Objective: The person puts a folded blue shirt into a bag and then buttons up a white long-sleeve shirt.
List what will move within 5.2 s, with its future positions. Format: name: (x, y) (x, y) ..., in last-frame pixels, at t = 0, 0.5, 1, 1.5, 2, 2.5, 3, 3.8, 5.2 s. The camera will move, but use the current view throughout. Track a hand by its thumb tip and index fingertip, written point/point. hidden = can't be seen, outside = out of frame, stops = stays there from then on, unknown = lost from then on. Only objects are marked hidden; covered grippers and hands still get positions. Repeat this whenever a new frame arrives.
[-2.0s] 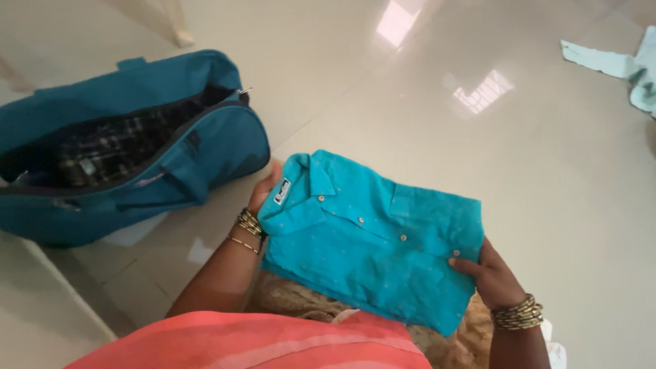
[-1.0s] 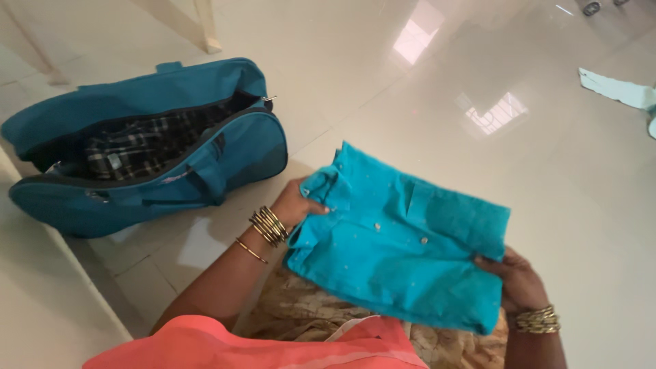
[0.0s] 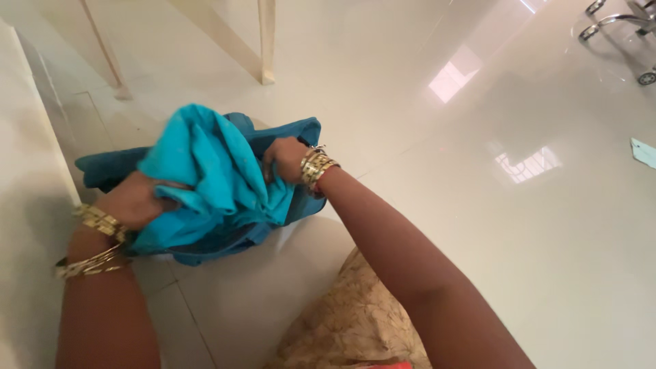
turquoise button-up shirt: (207, 176) (246, 197) (234, 138) (237, 150) (247, 161) (204, 162) (208, 169) (241, 162) (258, 167)
teal duffel bag: (205, 210) (205, 210) (236, 143) (235, 148) (238, 155) (233, 147) (232, 151) (219, 153) (208, 148)
left hand: (180, 208)/(189, 189) (228, 211)/(230, 204) (178, 141)/(149, 108) (172, 134)/(152, 125) (201, 164)/(194, 151) (299, 109)/(288, 99) (279, 137)/(274, 132) (264, 141)/(257, 117) (270, 99)/(240, 68)
right hand: (278, 166)/(265, 173) (276, 162)/(268, 156) (321, 111)/(313, 97) (310, 134)/(309, 109) (311, 148)/(304, 117) (311, 148)/(305, 118) (304, 149)/(301, 122) (306, 154)/(305, 123) (311, 193)/(299, 185)

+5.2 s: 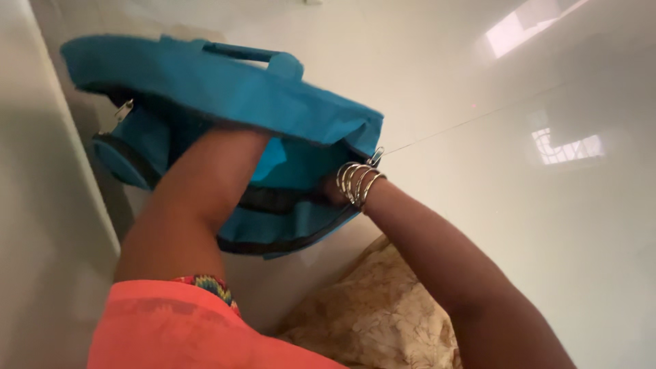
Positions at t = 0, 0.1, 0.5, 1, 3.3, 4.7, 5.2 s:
turquoise button-up shirt: (282, 164) (285, 169) (223, 172) (216, 173) hidden hidden hidden
teal duffel bag: (234, 146) (230, 155) (225, 170) (221, 172) (355, 246) stops
white patterned long-sleeve shirt: hidden hidden hidden hidden outside (557, 341) (575, 361)
left hand: (299, 92)/(269, 57) (303, 96)/(272, 62) (332, 126)/(306, 103) (314, 181)/(298, 159) (504, 286)/(494, 280) (471, 284)/(459, 273) (517, 309)/(493, 271)
right hand: (335, 194)/(323, 185) (336, 200)/(324, 192) (328, 208)/(318, 203) (399, 218)/(392, 202) outside (593, 335)/(607, 325) unknown

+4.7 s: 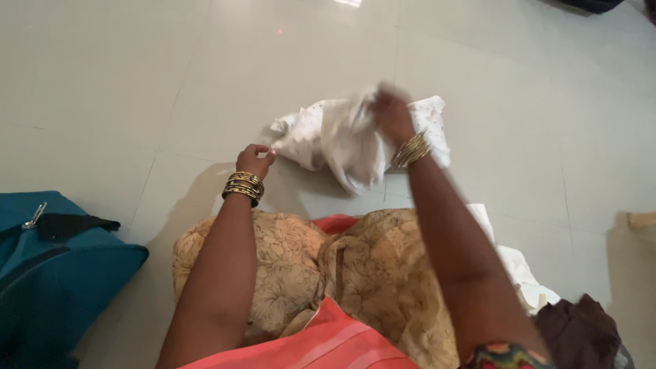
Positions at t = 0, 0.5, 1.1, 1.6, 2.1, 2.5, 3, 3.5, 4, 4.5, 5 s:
white patterned long-sleeve shirt: (357, 135) (372, 141) (391, 148) (372, 131) (393, 149) (384, 142) (370, 146) (367, 146) (337, 126) (307, 143) (310, 154)
left hand: (275, 152)/(265, 151) (297, 150)/(272, 129) (280, 134)/(264, 131) (299, 175)/(289, 159) (300, 186)/(292, 165) (245, 146)/(238, 133) (336, 182)/(324, 163) (328, 159)/(321, 158) (279, 46)/(261, 5) (300, 215)/(288, 204) (293, 210)/(280, 199)

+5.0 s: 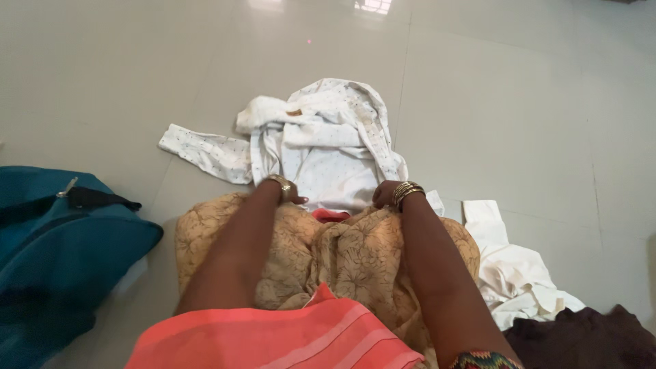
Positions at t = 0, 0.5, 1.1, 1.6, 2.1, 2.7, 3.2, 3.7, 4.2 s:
white patterned long-sleeve shirt: (320, 149) (317, 147) (325, 147) (327, 158) (325, 157) (325, 151) (327, 153) (333, 155) (325, 144)
left hand: (302, 201)/(291, 191) (255, 151)/(242, 155) (240, 109)/(236, 110) (321, 200)/(312, 200) (287, 148)/(274, 150) (328, 189)/(335, 176) (339, 163)/(329, 158) (282, 106)/(275, 100) (217, 70)/(214, 56)
right hand: (378, 207)/(375, 199) (373, 153)/(383, 143) (427, 137)/(430, 133) (354, 195)/(349, 185) (355, 170)/(356, 177) (353, 167)/(365, 162) (363, 161)/(367, 154) (404, 160)/(403, 147) (436, 128)/(442, 114)

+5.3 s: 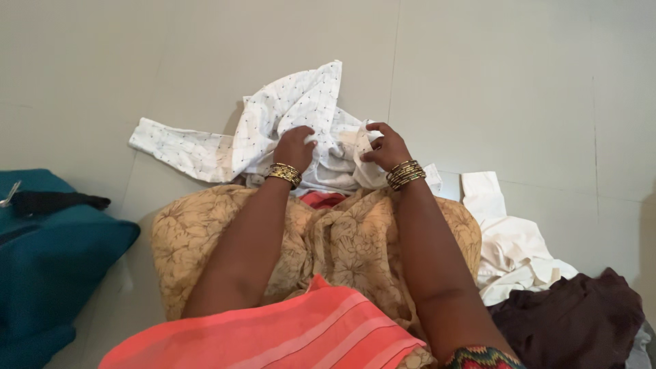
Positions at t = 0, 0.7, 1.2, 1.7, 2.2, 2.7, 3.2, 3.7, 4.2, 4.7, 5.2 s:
white patterned long-sleeve shirt: (308, 131) (307, 139) (302, 138) (299, 141) (286, 157) (293, 161) (290, 159) (333, 89) (315, 120) (299, 117) (302, 120)
left hand: (315, 144)/(312, 135) (320, 155)/(311, 149) (332, 126)/(334, 119) (329, 123)/(327, 119) (303, 149)/(302, 150) (302, 163)/(302, 164) (303, 146)/(300, 143) (239, 35)/(237, 35) (314, 144)/(312, 141) (264, 113)/(264, 115) (315, 133)/(315, 128)
right hand: (363, 161)/(368, 130) (370, 171)/(371, 157) (367, 161)/(368, 153) (339, 149)/(348, 148) (350, 147)/(352, 142) (357, 154)/(351, 148) (362, 160)/(367, 153) (411, 108)/(416, 101) (349, 143)/(355, 136) (357, 135)/(366, 126) (335, 140)/(345, 109)

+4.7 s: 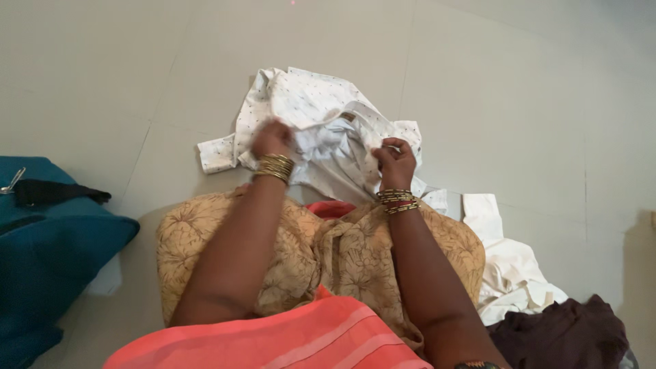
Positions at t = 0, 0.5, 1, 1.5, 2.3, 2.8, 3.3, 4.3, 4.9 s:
left hand: (283, 125)/(283, 126) (333, 147)/(333, 142) (332, 141)/(331, 136) (344, 147)/(344, 144) (341, 149)/(342, 145) (345, 149)/(343, 139) (341, 145)/(343, 136) (346, 145)/(340, 136) (321, 130)/(316, 118)
right hand: (371, 152)/(381, 143) (351, 155)/(362, 126) (366, 145)/(384, 128) (351, 149)/(370, 130) (353, 151)/(373, 130) (344, 152)/(360, 137) (343, 156)/(353, 144) (354, 149)/(370, 132) (395, 128)/(416, 114)

